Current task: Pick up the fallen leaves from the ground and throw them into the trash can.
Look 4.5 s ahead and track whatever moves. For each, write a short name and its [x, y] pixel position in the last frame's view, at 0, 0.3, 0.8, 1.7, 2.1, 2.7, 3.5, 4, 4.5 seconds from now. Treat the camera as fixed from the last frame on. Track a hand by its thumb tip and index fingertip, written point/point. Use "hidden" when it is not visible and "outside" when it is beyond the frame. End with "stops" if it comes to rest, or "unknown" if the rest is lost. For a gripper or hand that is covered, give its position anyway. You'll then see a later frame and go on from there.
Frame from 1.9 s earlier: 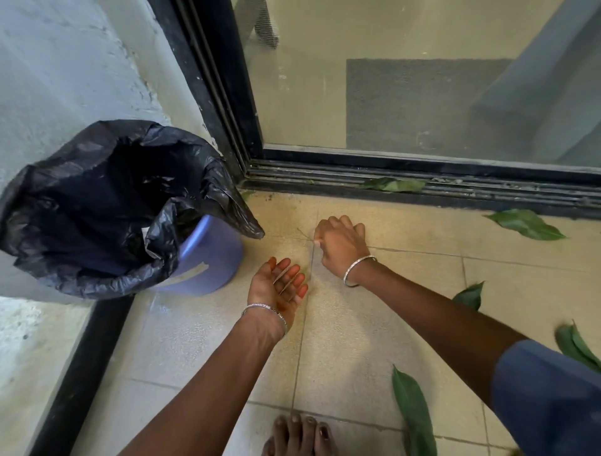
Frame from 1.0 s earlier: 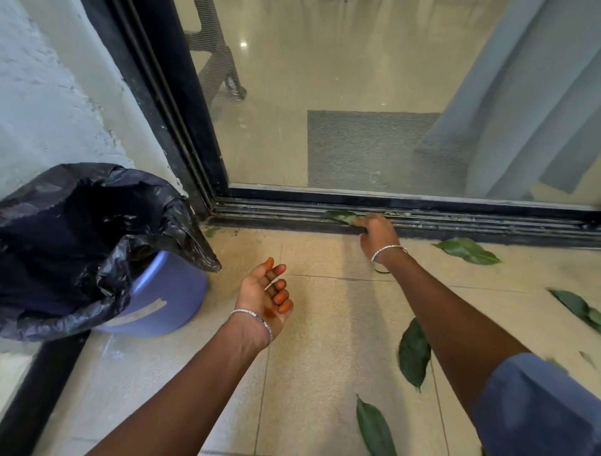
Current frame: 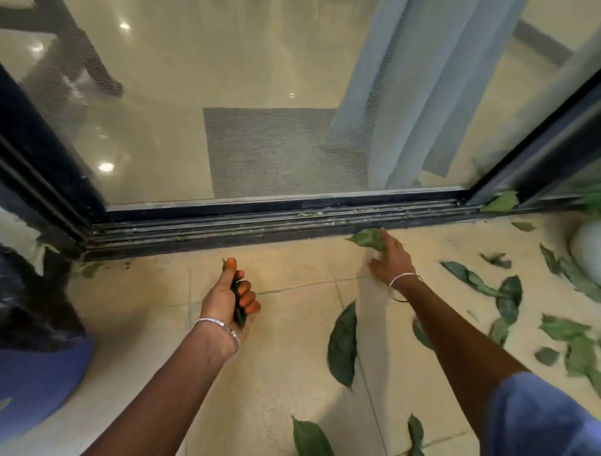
light green leaf: [239, 301] [244, 320] [260, 350] hidden hidden hidden hidden hidden hidden
broad green leaf: [368, 239] [358, 260] [246, 305] [233, 334] [233, 342] [237, 326] hidden hidden hidden
dark green leaf: [343, 345] [343, 345] [343, 345] [319, 331] [275, 378] [271, 364] hidden hidden hidden
long green leaf: [311, 438] [311, 438] [311, 438] [311, 438] [311, 438] [359, 407] outside outside outside
left hand: [236, 258]/[243, 277] [251, 278]/[254, 292] [269, 287]/[282, 303] [261, 316]/[276, 331] [260, 332]/[272, 346] [275, 306]/[265, 346] [590, 348]/outside outside outside
right hand: [371, 262]/[382, 235] [378, 262]/[377, 260] [265, 328]/[273, 325] [312, 328]/[326, 323] [284, 371]/[290, 365] [347, 395]/[370, 394] outside outside outside

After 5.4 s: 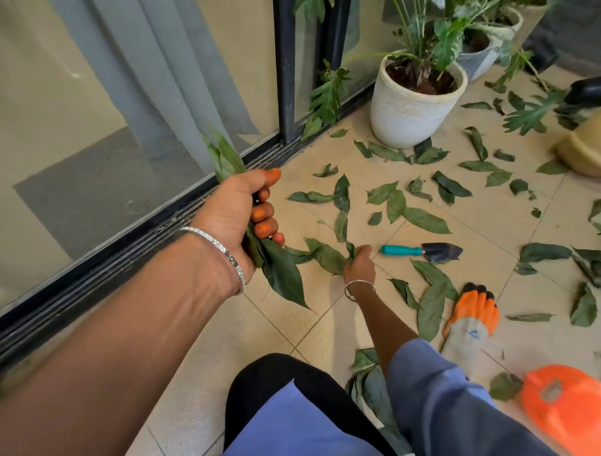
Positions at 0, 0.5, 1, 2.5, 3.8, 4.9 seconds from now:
long green leaf: hidden hidden [111, 210] outside hidden hidden
wide olive leaf: [328, 257] [336, 264] [295, 193] outside hidden hidden
right hand: [352, 259]/[358, 252] [332, 273]/[341, 279] [297, 224]/[300, 203] outside [452, 224]/[425, 213] [422, 325]/[438, 315]

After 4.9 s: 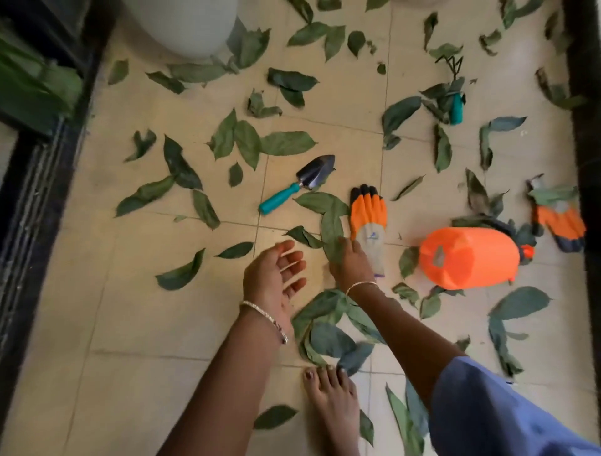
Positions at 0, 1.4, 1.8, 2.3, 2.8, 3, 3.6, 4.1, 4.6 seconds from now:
oblong green leaf: [332, 233] [251, 257] [266, 267] [253, 262] [234, 268] [225, 279] [163, 288] [151, 298] [148, 298]
curled dark leaf: [303, 236] [297, 233] [267, 244] hidden hidden hidden hidden hidden hidden
pointed green leaf: [321, 202] [321, 202] [321, 202] [315, 202] [279, 212] [217, 244] hidden hidden hidden
curved dark leaf: [181, 273] [181, 273] [181, 273] [181, 273] [181, 273] [181, 273] [181, 273] [168, 280] hidden
left hand: [284, 247]/[296, 244] [252, 223]/[259, 229] [278, 218]/[283, 231] [251, 221]/[261, 224] [230, 212]/[243, 226] [222, 220]/[228, 239] [130, 246]/[133, 269] [116, 257]/[117, 280] [113, 254]/[113, 277]
right hand: [331, 266]/[341, 244] [301, 249]/[305, 243] [269, 252]/[273, 241] [330, 218]/[331, 199] [286, 232]/[284, 219] [231, 265]/[222, 249] [229, 253]/[230, 250] [164, 291]/[165, 263] [194, 220]/[193, 217]

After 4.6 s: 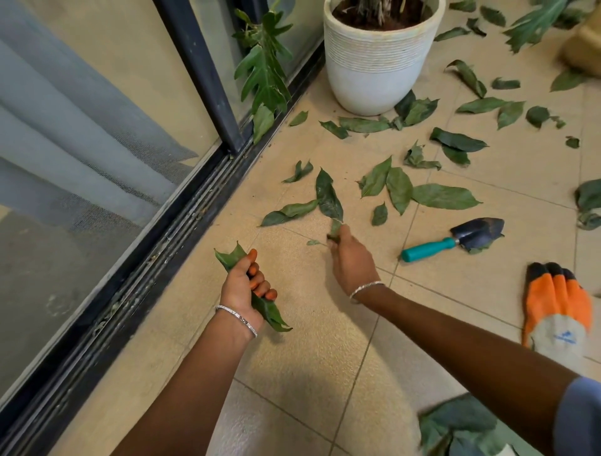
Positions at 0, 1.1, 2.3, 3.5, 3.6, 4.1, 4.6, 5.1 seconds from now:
oblong green leaf: [268, 310] [78, 364] hidden hidden hidden hidden hidden hidden
narrow olive leaf: [335, 229] [269, 208] hidden hidden hidden hidden hidden hidden
small folded leaf: hidden hidden hidden [374, 325] [374, 325] [391, 283] [388, 267] [314, 222]
left hand: [256, 251]/[250, 272] outside/[54, 275] unknown
right hand: [334, 244]/[333, 242] [172, 157]/[149, 176] unknown

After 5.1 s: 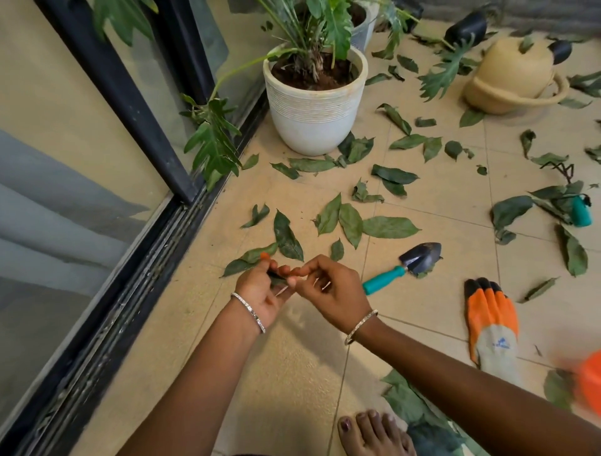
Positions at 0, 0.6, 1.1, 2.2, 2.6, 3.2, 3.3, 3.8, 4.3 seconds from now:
small folded leaf: [277, 279] [243, 305] [239, 311] [225, 320] [218, 318] [212, 329] [215, 328] [233, 320] [261, 304]
long twisted leaf: [248, 260] [248, 260] [248, 260] [201, 289] [222, 298] [221, 318] [224, 319] [245, 312] [273, 298]
dark pointed leaf: [286, 236] [286, 236] [286, 236] [286, 236] [279, 228] [273, 273] [271, 285] [305, 248] [372, 205]
left hand: [270, 256]/[278, 266] [242, 264]/[252, 269] [231, 271]/[254, 280] [218, 273]/[229, 285] [203, 277]/[217, 275] [207, 277]/[220, 282] [210, 277]/[223, 281] [230, 270]/[243, 275] [260, 259]/[271, 262]
right hand: [294, 279]/[301, 275] [338, 254]/[334, 252] [229, 306]/[225, 299] [223, 304]/[226, 299] [276, 243]/[286, 224] [277, 277]/[279, 271] [277, 289]/[276, 279] [305, 257]/[305, 255] [366, 220]/[375, 223]

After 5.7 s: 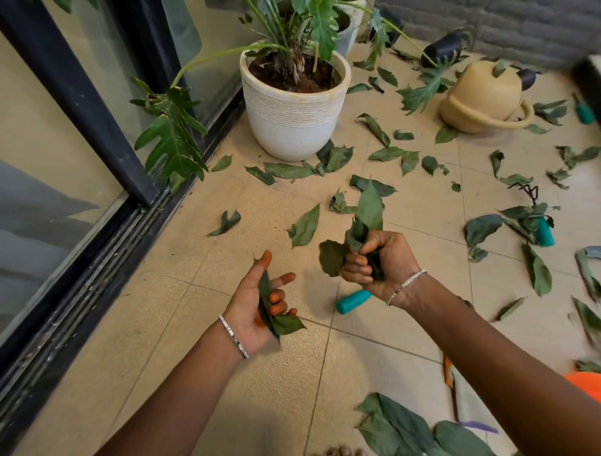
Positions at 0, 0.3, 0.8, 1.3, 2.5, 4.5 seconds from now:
dark pointed leaf: [359, 240] [303, 327] [340, 303] hidden hidden hidden
flat oval green leaf: [370, 207] [367, 219] [358, 249] hidden hidden hidden
oval olive leaf: [332, 257] [306, 278] [237, 336] hidden hidden hidden
left hand: [274, 256]/[298, 281] [299, 256]/[316, 273] [205, 285]/[215, 277] unknown
right hand: [361, 254]/[364, 252] [315, 328]/[307, 323] [336, 269]/[337, 305] unknown

